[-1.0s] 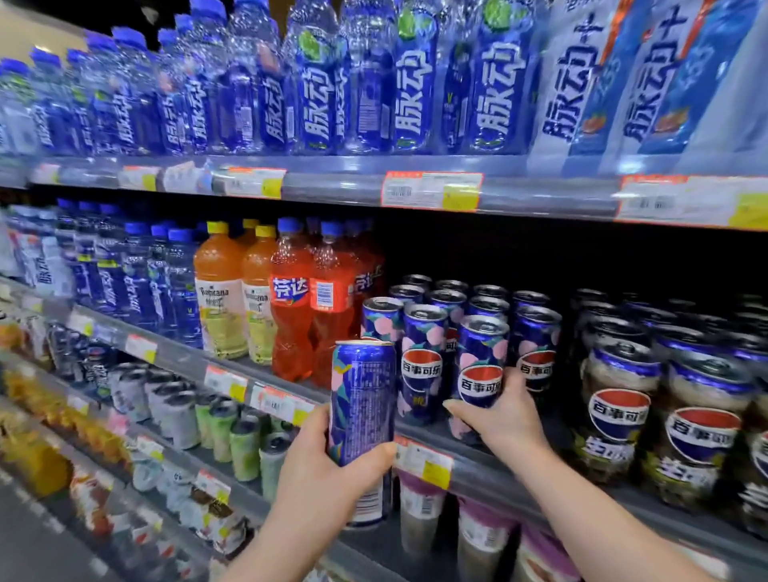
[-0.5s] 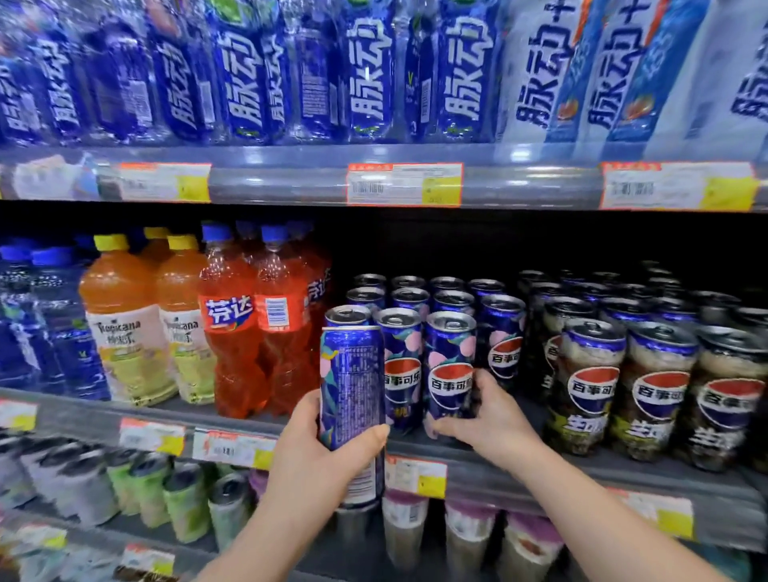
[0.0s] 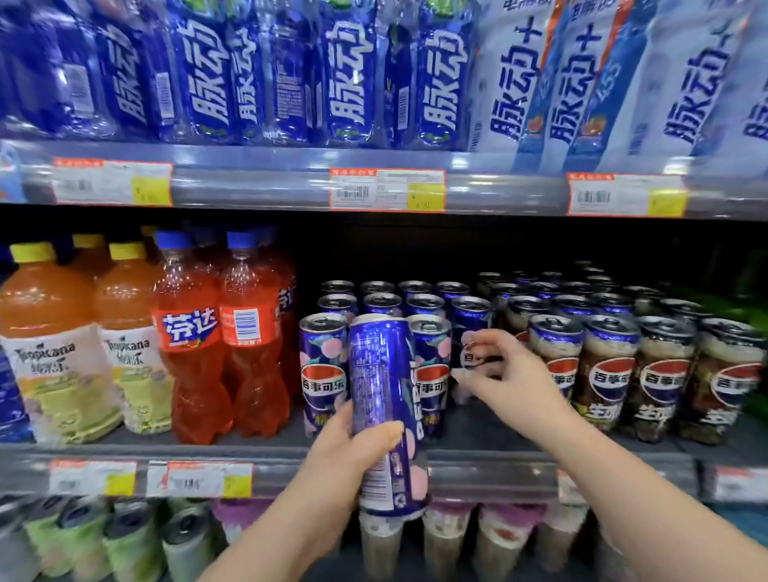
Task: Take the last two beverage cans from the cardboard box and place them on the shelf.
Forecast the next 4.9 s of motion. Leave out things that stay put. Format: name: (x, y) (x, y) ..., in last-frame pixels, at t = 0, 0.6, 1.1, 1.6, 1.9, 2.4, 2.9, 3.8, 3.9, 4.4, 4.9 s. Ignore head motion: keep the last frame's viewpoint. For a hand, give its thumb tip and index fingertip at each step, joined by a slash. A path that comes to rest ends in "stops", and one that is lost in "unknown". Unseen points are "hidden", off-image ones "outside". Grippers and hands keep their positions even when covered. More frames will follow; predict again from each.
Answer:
blue peach Pepsi can: (388, 414) (516, 371) (482, 380) (477, 379) (480, 379) (482, 382) (483, 390) stops
left hand: (406, 446)/(405, 413) (506, 388)/(500, 375) (412, 433)/(420, 432) (406, 441)/(414, 430) (405, 442)/(414, 431) (407, 441)/(415, 430) (371, 343)/(356, 295) (386, 353)/(380, 306) (381, 354)/(378, 300) (343, 345)/(344, 305) (343, 354)/(347, 306)
right hand: (449, 370)/(462, 334) (499, 331)/(502, 284) (453, 359)/(493, 312) (456, 358)/(493, 322) (467, 360)/(474, 311) (466, 366)/(476, 311) (406, 354)/(419, 294) (393, 367)/(414, 309) (391, 368)/(413, 309) (362, 357)/(368, 302) (421, 367)/(429, 312)

